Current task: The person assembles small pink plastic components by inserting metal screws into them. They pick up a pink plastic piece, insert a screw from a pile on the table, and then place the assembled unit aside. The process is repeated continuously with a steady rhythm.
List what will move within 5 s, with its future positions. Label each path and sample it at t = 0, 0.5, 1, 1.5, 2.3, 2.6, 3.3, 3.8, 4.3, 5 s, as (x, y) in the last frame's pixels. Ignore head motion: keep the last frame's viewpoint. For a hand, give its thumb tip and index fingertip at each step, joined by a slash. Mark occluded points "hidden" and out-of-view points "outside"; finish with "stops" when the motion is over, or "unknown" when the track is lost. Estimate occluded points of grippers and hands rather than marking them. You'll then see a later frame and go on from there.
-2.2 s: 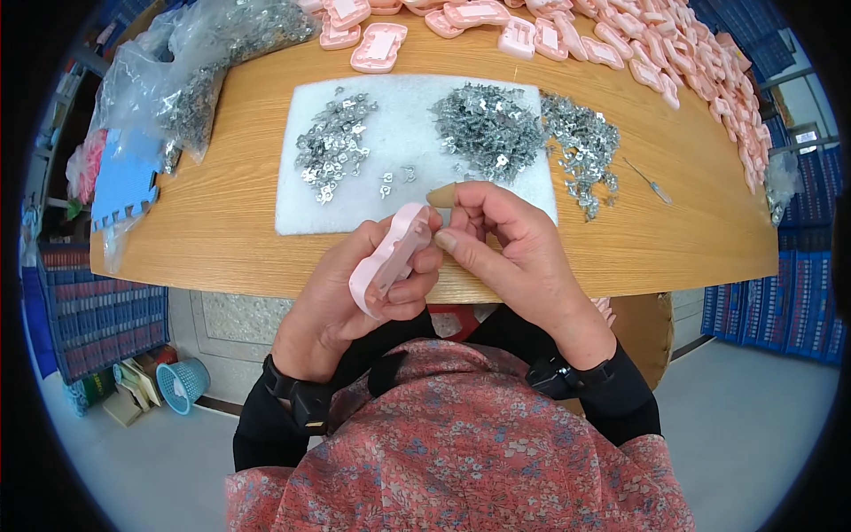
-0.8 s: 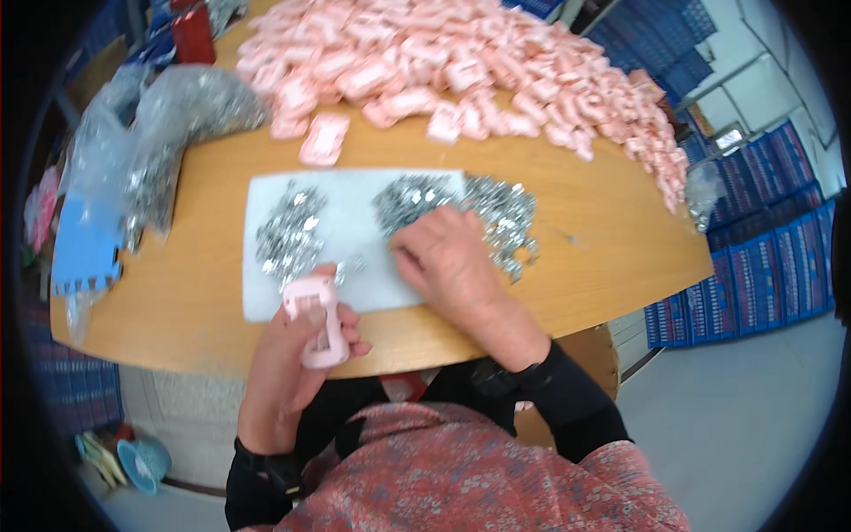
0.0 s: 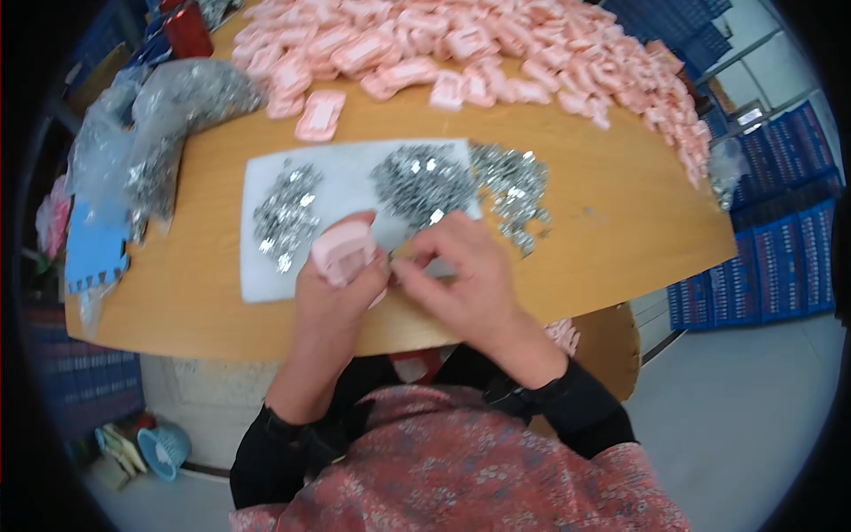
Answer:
pink plastic casing: (347, 257) (364, 269) (388, 302) (392, 300) (406, 310) (411, 312) (371, 313) (402, 322) (553, 345) hidden
small metal battery contact: (392, 261) (410, 271) (391, 273) (393, 270) hidden hidden hidden hidden hidden hidden
left hand: (383, 262)/(365, 220) (400, 279)/(389, 232) (358, 256)/(411, 258) (363, 255)/(415, 273) (384, 278)/(399, 254) (394, 292)/(407, 262) (364, 280)/(404, 287) (397, 287)/(443, 306) (497, 330)/(510, 340) (337, 110)/(308, 94)
right hand: (407, 264)/(417, 257) (417, 271)/(420, 265) (405, 277)/(411, 268) (411, 267)/(415, 256) (412, 266)/(417, 254) (414, 272)/(418, 259) (411, 282)/(411, 278) (441, 281)/(432, 275) (578, 330)/(567, 318) (592, 310)/(592, 304)

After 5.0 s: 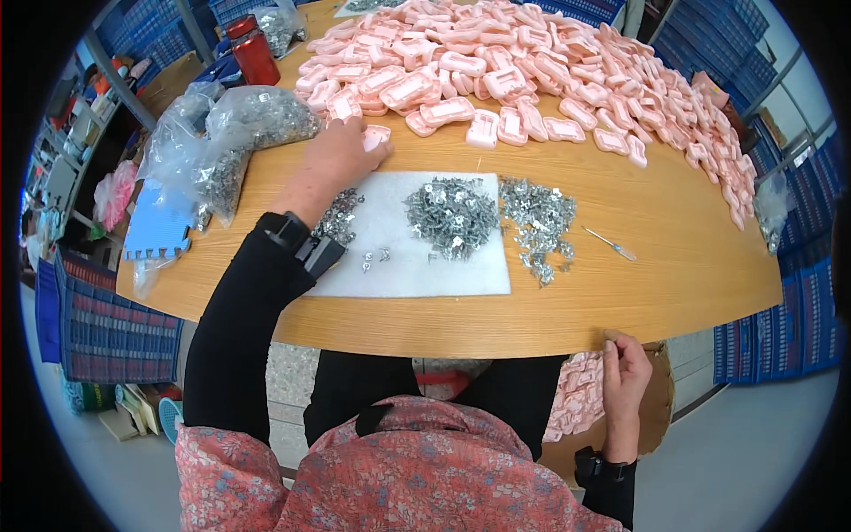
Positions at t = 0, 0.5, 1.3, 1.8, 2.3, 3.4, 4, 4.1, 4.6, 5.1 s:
pink plastic casing: (371, 138) (352, 124) (410, 318) (440, 321) (437, 318) (450, 325) (458, 336) (462, 339) (434, 317) (419, 309)
small metal battery contact: hidden hidden (531, 286) (536, 288) (473, 309) (462, 300) hidden hidden hidden hidden
left hand: (381, 142)/(358, 126) (362, 104)/(352, 81) (426, 312)/(444, 277) (430, 265)/(486, 283) (422, 270)/(480, 288) (436, 279)/(470, 281) (449, 301)/(469, 289) (452, 311)/(468, 295) (441, 295)/(466, 296) (433, 278)/(457, 284)
right hand: (610, 346)/(612, 341) (583, 310)/(592, 299) (545, 300)/(550, 287) (539, 295)/(545, 287) (481, 315)/(491, 308) (475, 313)/(484, 293) (476, 307)/(477, 296) (476, 308)/(477, 297) (490, 309)/(489, 292) (441, 346)/(451, 316)

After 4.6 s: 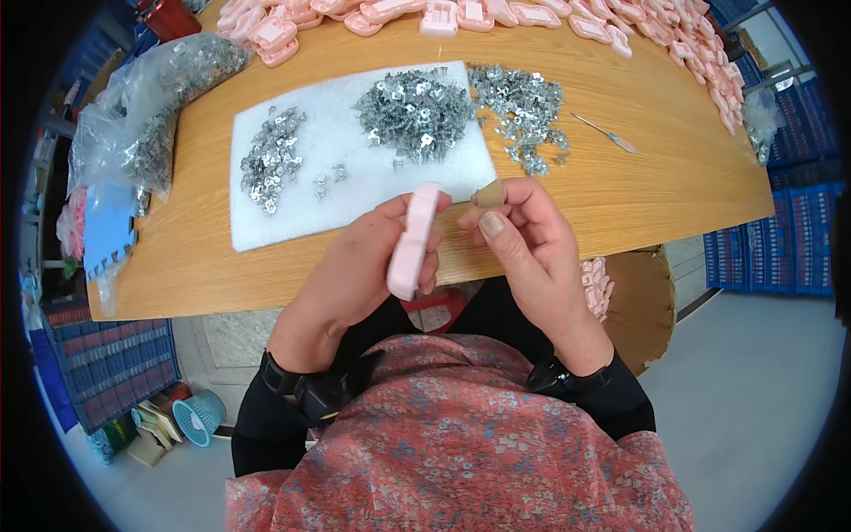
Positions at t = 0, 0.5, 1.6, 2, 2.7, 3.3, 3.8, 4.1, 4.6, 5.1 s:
pink plastic casing: (414, 241) (396, 234) (347, 266) (323, 219) (358, 192) (363, 201) (363, 199) (377, 211) (400, 231) (408, 236)
small metal battery contact: hidden hidden hidden (390, 173) (398, 191) (402, 204) (410, 202) (420, 192) (396, 195) hidden
left hand: (417, 212)/(449, 208) (404, 192)/(435, 195) (318, 232)/(388, 225) (335, 212)/(359, 180) (388, 199)/(393, 176) (394, 207)/(395, 168) (393, 197)/(394, 166) (369, 182)/(409, 172) (371, 193)/(427, 201) (390, 194)/(437, 211)
right hand: (483, 221)/(478, 198) (428, 276)/(434, 237) (434, 180)/(425, 159) (408, 175)/(392, 162) (419, 199)/(408, 176) (420, 220)/(410, 197) (428, 210)/(429, 179) (431, 193)/(436, 158) (414, 201)/(401, 173) (423, 200)/(406, 176)

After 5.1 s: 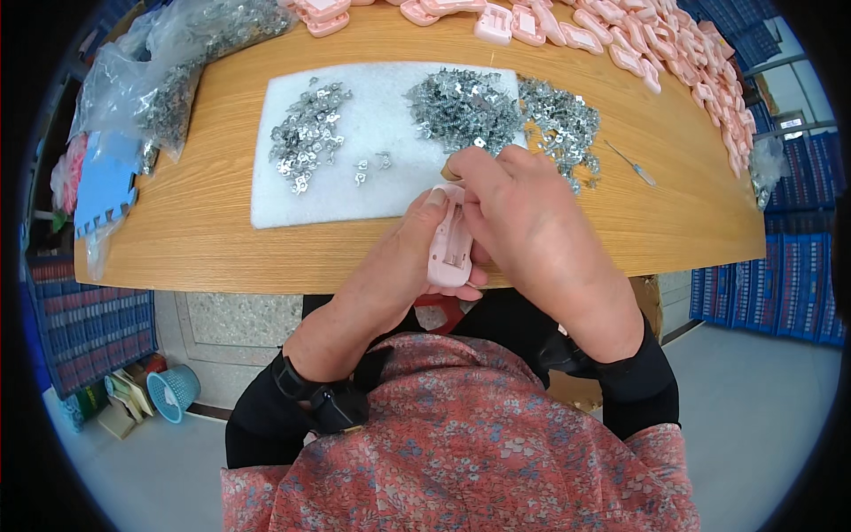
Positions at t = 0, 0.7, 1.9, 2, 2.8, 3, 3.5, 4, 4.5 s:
left hand: (436, 191)/(476, 215) (429, 191)/(476, 217) (431, 184)/(476, 191) (432, 185)/(477, 190) (432, 183)/(476, 189) (439, 189)/(477, 186) (436, 188)/(464, 184) (435, 189)/(464, 185) (443, 219)/(461, 184)
right hand: (476, 203)/(465, 176) (466, 200)/(473, 188) (463, 200)/(468, 202) (462, 202)/(466, 203) (462, 202)/(457, 194) (463, 202)/(461, 201) (472, 216)/(467, 196) (496, 195)/(491, 176) (484, 213)/(482, 184)

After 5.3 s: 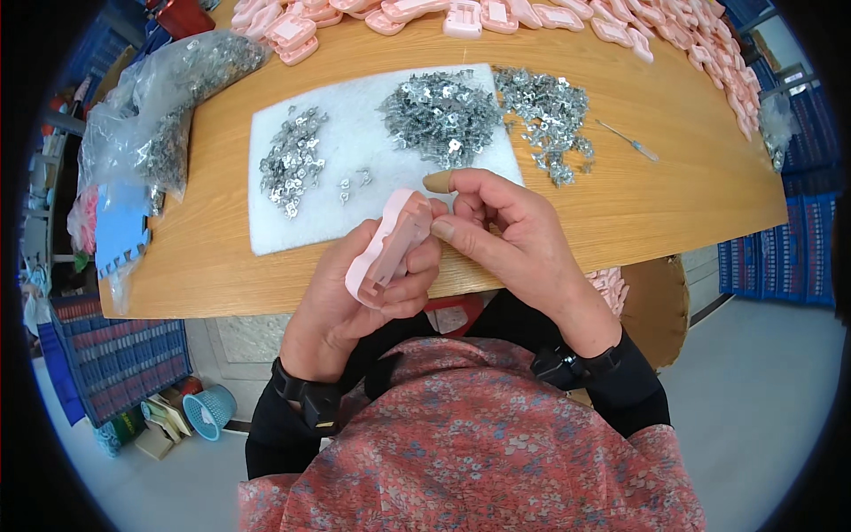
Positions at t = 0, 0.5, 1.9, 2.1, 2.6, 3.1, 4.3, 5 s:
pink plastic casing: (390, 247) (391, 263) (303, 274) (293, 258) (297, 223) (284, 228) (298, 222) (294, 221)
small screwdriver: (629, 141) (629, 141) (629, 141) (629, 141) (629, 141) (629, 141) (398, 188) (407, 173)
small clump of metal contacts: hidden hidden hidden (330, 183) (333, 195) (359, 177) stops
left hand: (384, 208)/(442, 210) (387, 223)/(439, 219) (277, 250)/(336, 225) (289, 242)/(318, 206) (310, 210)/(318, 170) (303, 210)/(297, 177) (317, 209)/(318, 175) (311, 207)/(313, 174)
right hand: (442, 228)/(441, 194) (454, 201)/(450, 188) (330, 183)/(332, 174) (334, 183)/(337, 177) (345, 203)/(347, 187) (406, 149)/(399, 136) (436, 209)/(407, 184) (438, 201)/(414, 176)

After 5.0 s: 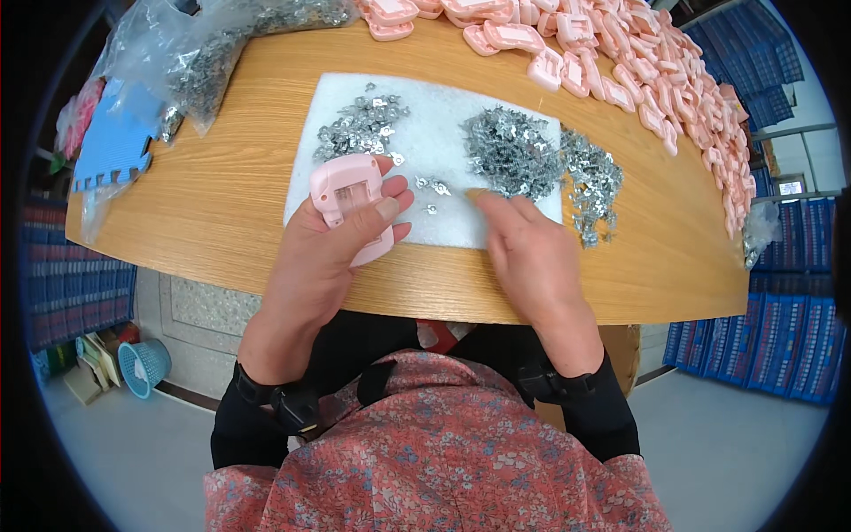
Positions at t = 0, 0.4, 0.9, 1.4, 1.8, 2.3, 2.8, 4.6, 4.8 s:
pink plastic casing: (352, 207) (348, 217) (341, 215) (340, 215) (337, 218) (338, 217) (337, 220) (311, 223) (312, 223)
small screwdriver: (468, 197) (454, 199) (453, 206) (477, 208) (467, 214) (464, 214) (487, 211) (468, 198) (473, 213)
left hand: (389, 202)/(382, 165) (385, 213)/(379, 173) (377, 208)/(372, 168) (375, 209)/(371, 170) (373, 211)/(367, 171) (373, 210)/(367, 172) (371, 215)/(367, 174) (341, 216)/(341, 175) (342, 218)/(340, 177)
right hand: (491, 233)/(479, 203) (477, 227)/(460, 202) (480, 229)/(461, 207) (505, 236)/(491, 214) (494, 239)/(480, 217) (498, 236)/(483, 217) (513, 241)/(500, 219) (492, 224)/(484, 203) (494, 224)/(495, 210)

